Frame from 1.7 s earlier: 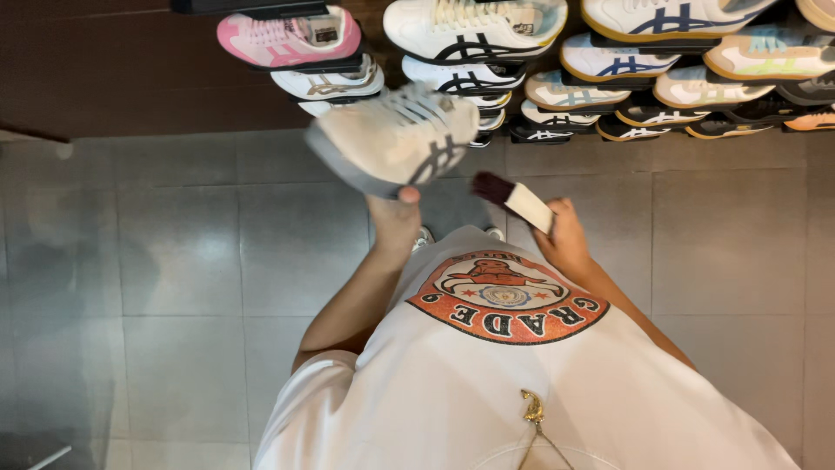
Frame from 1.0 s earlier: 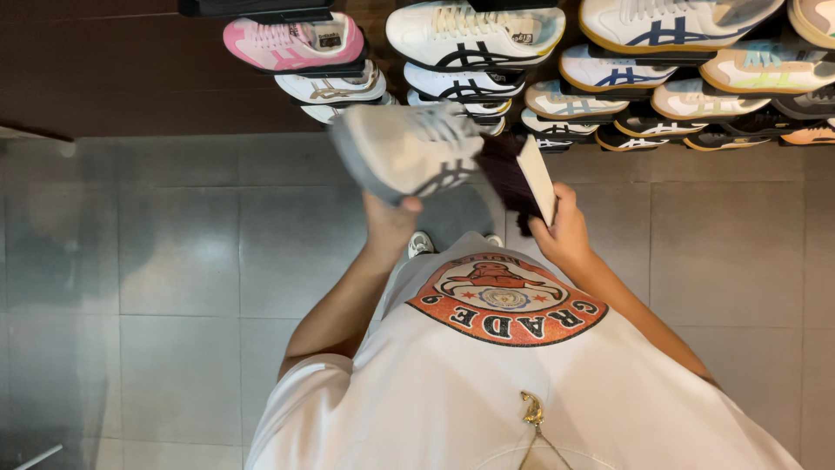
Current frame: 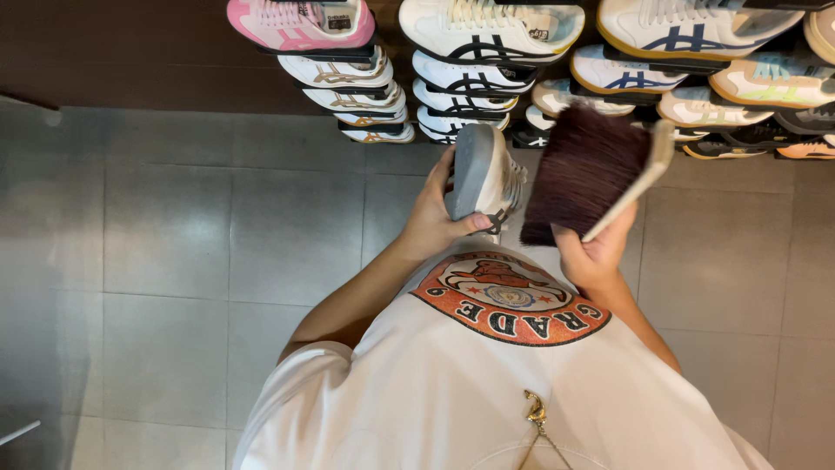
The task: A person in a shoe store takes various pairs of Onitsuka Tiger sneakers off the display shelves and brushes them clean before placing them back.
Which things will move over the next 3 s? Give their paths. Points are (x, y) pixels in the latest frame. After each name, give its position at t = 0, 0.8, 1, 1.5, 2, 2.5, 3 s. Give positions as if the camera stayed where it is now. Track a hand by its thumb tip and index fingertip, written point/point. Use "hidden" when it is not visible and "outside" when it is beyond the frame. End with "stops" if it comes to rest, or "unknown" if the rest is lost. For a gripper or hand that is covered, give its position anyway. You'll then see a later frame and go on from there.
hand brush with dark bristles: (598, 176) (576, 159) (551, 163) (652, 161) (568, 196) (552, 223) (641, 160)
cream sneaker with grey stripes: (485, 179) (474, 181) (471, 183) (478, 184) (479, 177) (431, 151) (465, 147)
left hand: (493, 230)/(456, 154) (445, 190)/(463, 173) (433, 203)/(464, 174) (442, 196)/(466, 179) (435, 182)/(467, 157) (345, 151)/(380, 125) (372, 160)/(424, 151)
right hand: (571, 233)/(618, 193) (591, 219)/(604, 163) (582, 213)/(586, 166) (621, 225)/(640, 191) (584, 239)/(588, 195) (566, 252)/(561, 209) (584, 217)/(604, 176)

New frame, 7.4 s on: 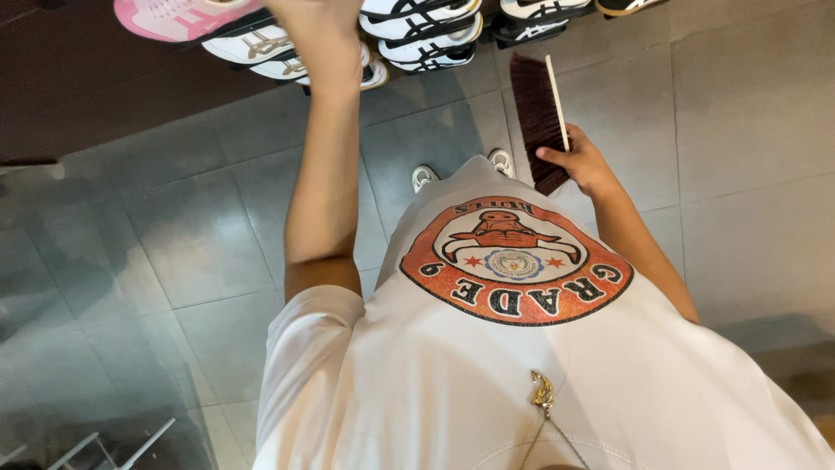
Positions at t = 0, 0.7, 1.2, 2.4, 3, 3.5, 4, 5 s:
hand brush with dark bristles: (540, 117) (555, 61) (486, 98) (505, 104) (500, 99) (471, 111) (492, 96) (493, 76)
grey sneaker with yellow stripes: hidden (406, 101) (381, 107) (376, 98) (363, 109) (388, 129) (404, 125) (417, 120)
right hand: (540, 154)/(549, 132) (567, 91)/(576, 58) (512, 134)/(524, 100) (528, 136)/(535, 106) (529, 138)/(534, 108) (507, 136)/(513, 106) (516, 141)/(510, 107) (517, 85)/(521, 14)

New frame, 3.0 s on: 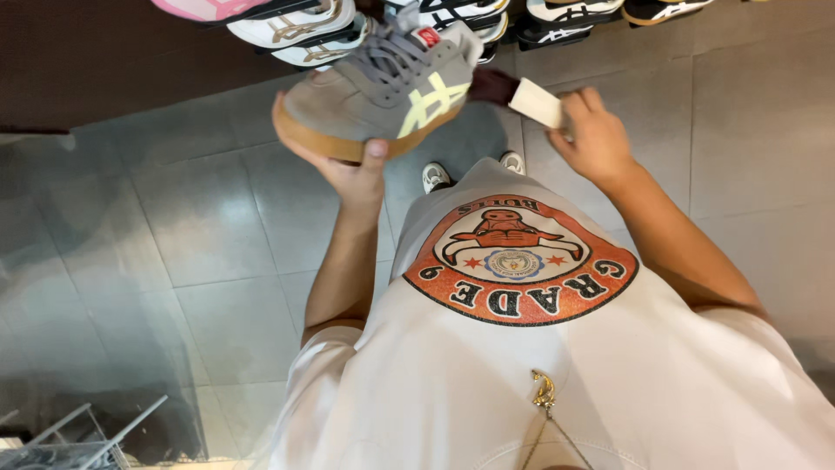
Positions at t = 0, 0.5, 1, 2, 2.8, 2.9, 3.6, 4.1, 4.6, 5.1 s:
hand brush with dark bristles: (518, 97) (488, 105) (511, 93) (513, 66) (496, 73) (523, 61) (577, 85) (544, 79) (580, 66) (553, 51)
grey sneaker with yellow stripes: (381, 91) (404, 112) (420, 113) (433, 107) (409, 112) (430, 113) (348, 74) (328, 78) (415, 69) (421, 92)
left hand: (384, 148)/(285, 105) (421, 171)/(327, 101) (326, 109)/(359, 74) (381, 93)/(432, 58) (337, 74)/(370, 77) (361, 69)/(406, 65) (269, 93)/(299, 51) (268, 102)/(299, 62) (378, 130)/(389, 81) (459, 134)/(437, 89)
right hand: (544, 138)/(552, 108) (522, 134)/(531, 104) (530, 140)/(528, 105) (537, 76)/(547, 5) (527, 113)/(532, 65) (537, 85)/(547, 30) (578, 137)/(607, 100) (562, 129)/(578, 106) (574, 103)/(560, 53) (557, 71)/(548, 55)

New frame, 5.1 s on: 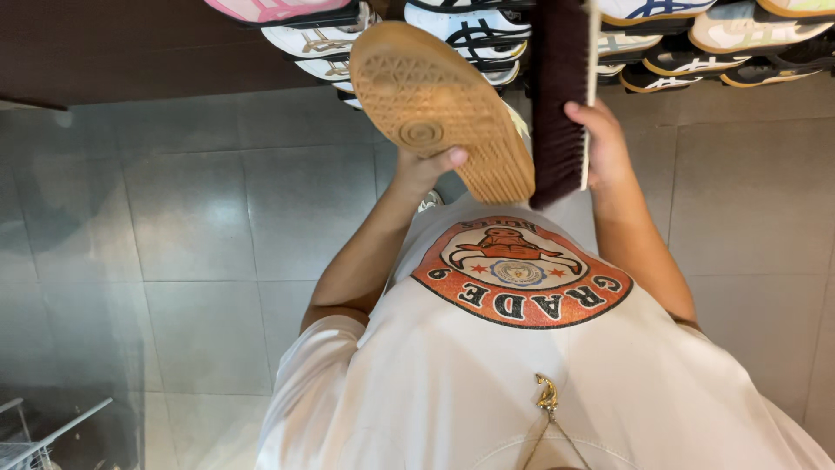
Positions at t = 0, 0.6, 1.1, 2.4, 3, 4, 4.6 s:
hand brush with dark bristles: (564, 98) (503, 132) (531, 90) (511, 171) (548, 168) (684, 98) outside
grey sneaker with yellow stripes: (444, 115) (414, 73) (472, 123) (356, 77) (423, 95) (508, 90) outside
left hand: (473, 158)/(458, 114) (447, 121)/(389, 79) (501, 171)/(440, 107) (410, 116)/(322, 75) (460, 162)/(374, 85) (438, 124)/(416, 57) outside
right hand: (566, 116)/(559, 101) (519, 172)/(538, 150) (526, 139)/(556, 108) (538, 205)/(542, 181) (539, 196)/(554, 184) (669, 128)/(674, 64) outside

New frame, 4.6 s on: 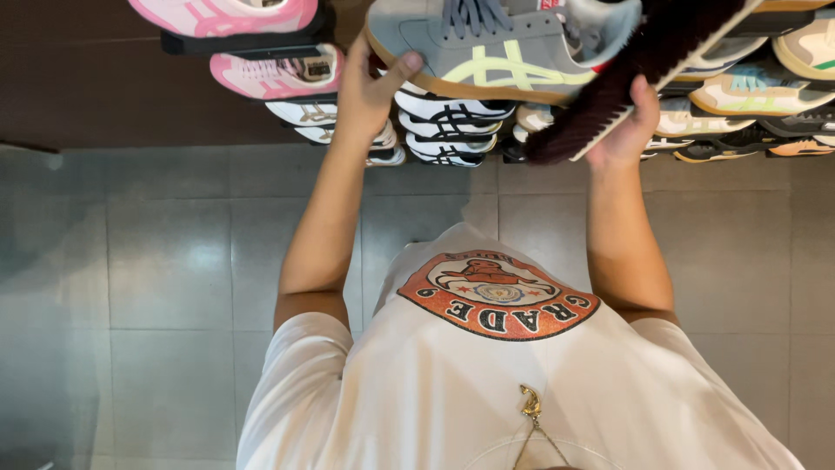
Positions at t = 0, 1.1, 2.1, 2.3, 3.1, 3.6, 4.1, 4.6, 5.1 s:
hand brush with dark bristles: (633, 76) (583, 53) (575, 187) (560, 193) (560, 179) (559, 177) (572, 203) (472, 221) (480, 234)
grey sneaker with yellow stripes: (502, 46) (479, 2) hidden hidden hidden hidden hidden hidden hidden
white sneaker with black stripes: (467, 70) (467, 70) (482, 81) (483, 102) (461, 164) (457, 161) (478, 169) (477, 148) (482, 164)
left hand: (418, 63)/(398, 23) outside (423, 93)/(413, 94) (435, 135)/(435, 133) (403, 198)/(422, 191) (398, 206)/(403, 187) (382, 211)/(376, 169) (442, 236)/(409, 186) (454, 253)/(440, 222)
right hand: (642, 86)/(626, 59) (606, 32)/(588, 18) (567, 207)/(577, 187) (554, 212)/(565, 194) (550, 204)/(575, 193) (556, 199)/(581, 189) (556, 215)/(584, 204) (495, 260)/(501, 221) (507, 269)/(506, 207)

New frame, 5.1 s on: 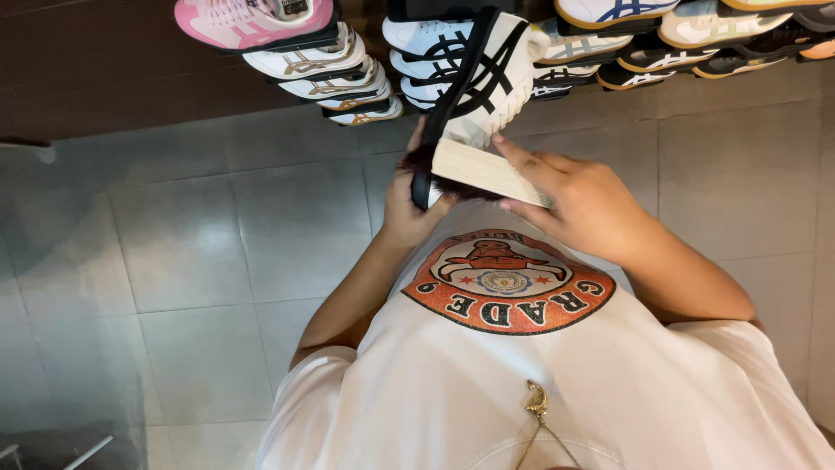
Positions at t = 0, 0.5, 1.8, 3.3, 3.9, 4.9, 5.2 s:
hand brush with dark bristles: (480, 174) (559, 95) (524, 132) (568, 92) (531, 139) (637, 111) (627, 85)
white sneaker with black stripes: (476, 94) (472, 147) (434, 79) (473, 113) (496, 127) (521, 113) (501, 109)
left hand: (454, 198)/(436, 165) (449, 216)/(437, 186) (326, 150)/(369, 125) (411, 165)/(396, 126) (451, 199)/(449, 167) (481, 215)/(448, 127) (439, 196)/(475, 185)
right hand: (513, 209)/(507, 140) (582, 130)/(590, 67) (531, 167)/(564, 121) (574, 140)/(602, 95) (567, 180)/(572, 119) (655, 115)/(657, 75) (607, 123)/(656, 86)

